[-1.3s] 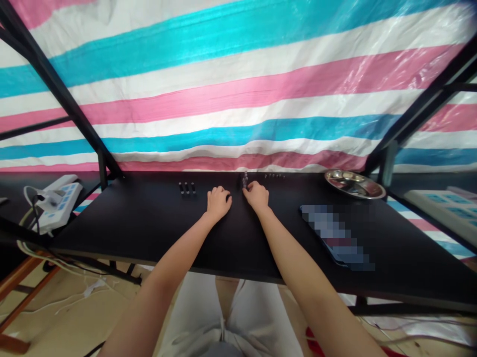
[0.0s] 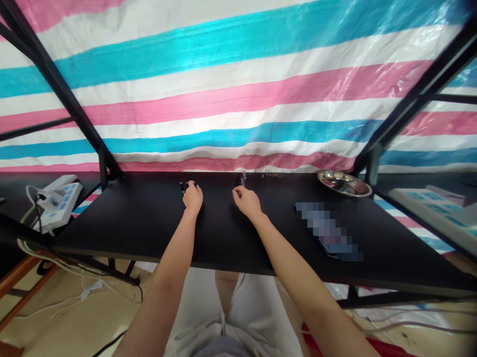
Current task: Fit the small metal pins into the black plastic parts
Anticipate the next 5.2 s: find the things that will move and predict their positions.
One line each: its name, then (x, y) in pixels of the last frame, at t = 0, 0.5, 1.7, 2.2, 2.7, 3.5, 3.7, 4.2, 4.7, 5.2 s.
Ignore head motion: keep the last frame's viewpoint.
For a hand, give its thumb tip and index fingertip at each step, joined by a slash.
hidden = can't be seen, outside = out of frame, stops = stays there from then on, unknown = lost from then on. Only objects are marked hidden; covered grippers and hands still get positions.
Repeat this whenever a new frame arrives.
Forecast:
black bolt-shaped part: (195, 184) (222, 187) (221, 190) (214, 191) (217, 194) (235, 187) (236, 188) (236, 188) (234, 190) hidden
small silver metal fitting: hidden (228, 189) (226, 194) (241, 189) (243, 188) (242, 188) (243, 188) (243, 188) (243, 189) (245, 185)
left hand: (197, 187)/(195, 183) (224, 189)/(222, 187) (225, 189)/(221, 193) (219, 187)/(218, 189) (220, 189)/(220, 191) (238, 188)/(236, 187) (239, 187)/(237, 187) (240, 188)/(237, 188) (237, 190)/(232, 189) (209, 189)/(204, 180)
right hand: (235, 193)/(233, 193) (232, 186)/(229, 183) (227, 193)/(227, 194) (241, 191)/(240, 190) (242, 188)/(243, 189) (242, 188)/(243, 189) (243, 188)/(243, 189) (243, 189)/(243, 189) (242, 189)/(244, 189) (244, 185)/(247, 185)

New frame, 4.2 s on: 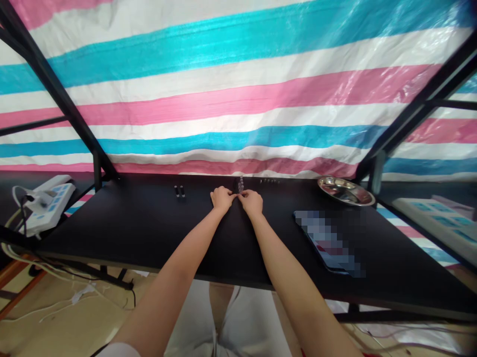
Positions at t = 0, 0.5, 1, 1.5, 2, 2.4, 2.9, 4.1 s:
black bolt-shaped part: (183, 190) (183, 190) (183, 190) (182, 188) (212, 195) (220, 197) stops
small silver metal fitting: (183, 195) (183, 195) (183, 195) (199, 196) (217, 196) (226, 197) stops
left hand: (237, 194)/(233, 194) (233, 196)/(228, 194) (204, 194)/(199, 185) (186, 191)/(180, 184) (208, 193)/(207, 192) (223, 200)/(221, 197) stops
right hand: (239, 194)/(240, 195) (239, 195)/(240, 195) (240, 191)/(243, 190) (243, 191)/(245, 192) (242, 189)/(241, 189) (230, 192)/(226, 192) stops

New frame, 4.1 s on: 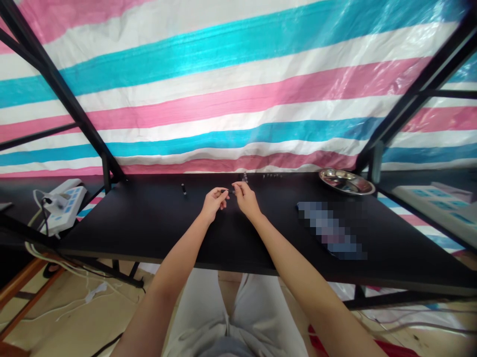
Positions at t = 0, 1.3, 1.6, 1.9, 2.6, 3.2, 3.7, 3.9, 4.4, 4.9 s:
black bolt-shaped part: (227, 191) (221, 190) (215, 190) (217, 193) (227, 195) (237, 192) (237, 193) hidden hidden hidden
small silver metal fitting: (233, 191) (227, 195) (230, 195) (245, 193) (244, 193) (246, 194) (246, 195) (246, 194) hidden hidden
left hand: (229, 191)/(227, 191) (225, 190)/(222, 190) (220, 187)/(216, 189) (222, 189)/(219, 190) (231, 196)/(228, 195) (240, 192)/(238, 190) (240, 194)/(237, 193) (233, 195)/(231, 190) (197, 186)/(176, 190) (196, 187)/(187, 184)
right hand: (236, 186)/(232, 186) (227, 197)/(226, 196) (233, 202)/(231, 201) (244, 194)/(245, 194) (244, 193)/(245, 194) (245, 196)/(249, 195) (245, 197)/(249, 198) (244, 197)/(248, 200) (235, 198)/(240, 204) (230, 198)/(237, 205)

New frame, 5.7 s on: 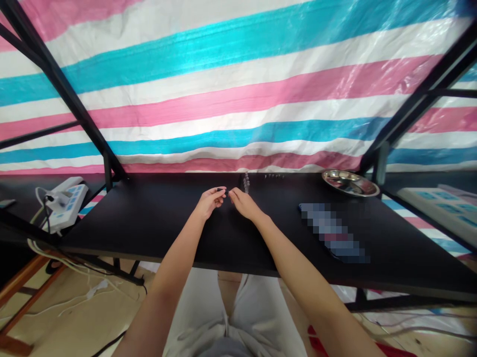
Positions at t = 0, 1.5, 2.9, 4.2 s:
black bolt-shaped part: (224, 190) (235, 197) hidden (236, 187)
small silver metal fitting: (229, 192) (249, 194) (246, 198) (242, 192)
left hand: (226, 191)/(226, 189) (239, 199)/(237, 197) (239, 197)/(243, 189) (233, 188)/(233, 185)
right hand: (231, 193)/(229, 199) (250, 200)/(248, 200) (245, 200)/(247, 197) (243, 198)/(243, 197)

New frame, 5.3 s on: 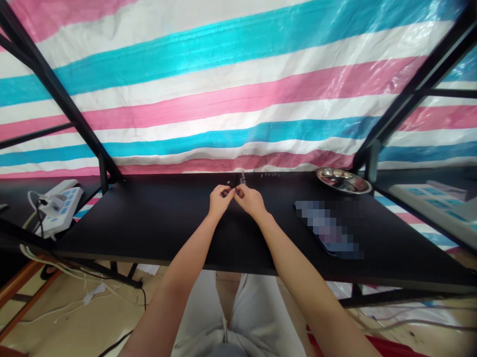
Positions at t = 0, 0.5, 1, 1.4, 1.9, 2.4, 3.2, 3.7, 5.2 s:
black bolt-shaped part: (230, 187) (224, 189) (177, 192) (173, 192) stops
small silver metal fitting: hidden hidden hidden hidden hidden hidden (240, 188) (232, 191) (226, 197)
small silver metal fitting: (236, 189) (228, 193) hidden hidden hidden (175, 197) stops
left hand: (234, 190)/(233, 192) (229, 192)/(226, 194) (181, 196)/(179, 197) (177, 198)/(175, 198) (190, 204)/(186, 207) (234, 199)/(237, 186) (219, 193)/(219, 192) stops
right hand: (234, 193)/(235, 193) (230, 197)/(229, 193) (239, 191)/(235, 187) (247, 187)/(246, 183) (246, 196)/(247, 194) (244, 195)/(246, 194) (241, 195)/(241, 197) (235, 197)/(235, 199) (228, 198)/(228, 201)

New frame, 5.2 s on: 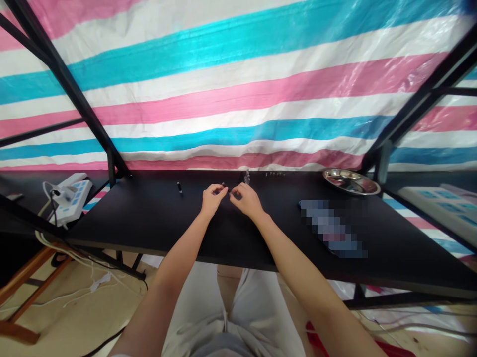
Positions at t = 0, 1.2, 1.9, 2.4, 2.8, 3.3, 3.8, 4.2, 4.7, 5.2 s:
black bolt-shaped part: (224, 187) (187, 186) stops
small silver metal fitting: hidden hidden hidden hidden hidden hidden hidden hidden (247, 187) (235, 189)
small silver metal fitting: (230, 193) hidden hidden hidden (187, 192) stops
left hand: (227, 189)/(225, 190) (191, 190)/(189, 191) (189, 191)/(187, 191) (192, 192)/(188, 194) (227, 192)/(228, 184) (237, 188)/(242, 181) (224, 193)/(224, 191) (222, 196)/(222, 195) (220, 195)/(219, 195) (220, 192)/(220, 191)
right hand: (232, 194)/(232, 196) (231, 198)/(227, 193) (233, 195)/(230, 193) (241, 189)/(242, 192) (253, 191)/(253, 190) (250, 190)/(249, 190) (247, 190)/(249, 189) (246, 190)/(248, 189) (246, 189)/(247, 189) (239, 196)/(239, 196)

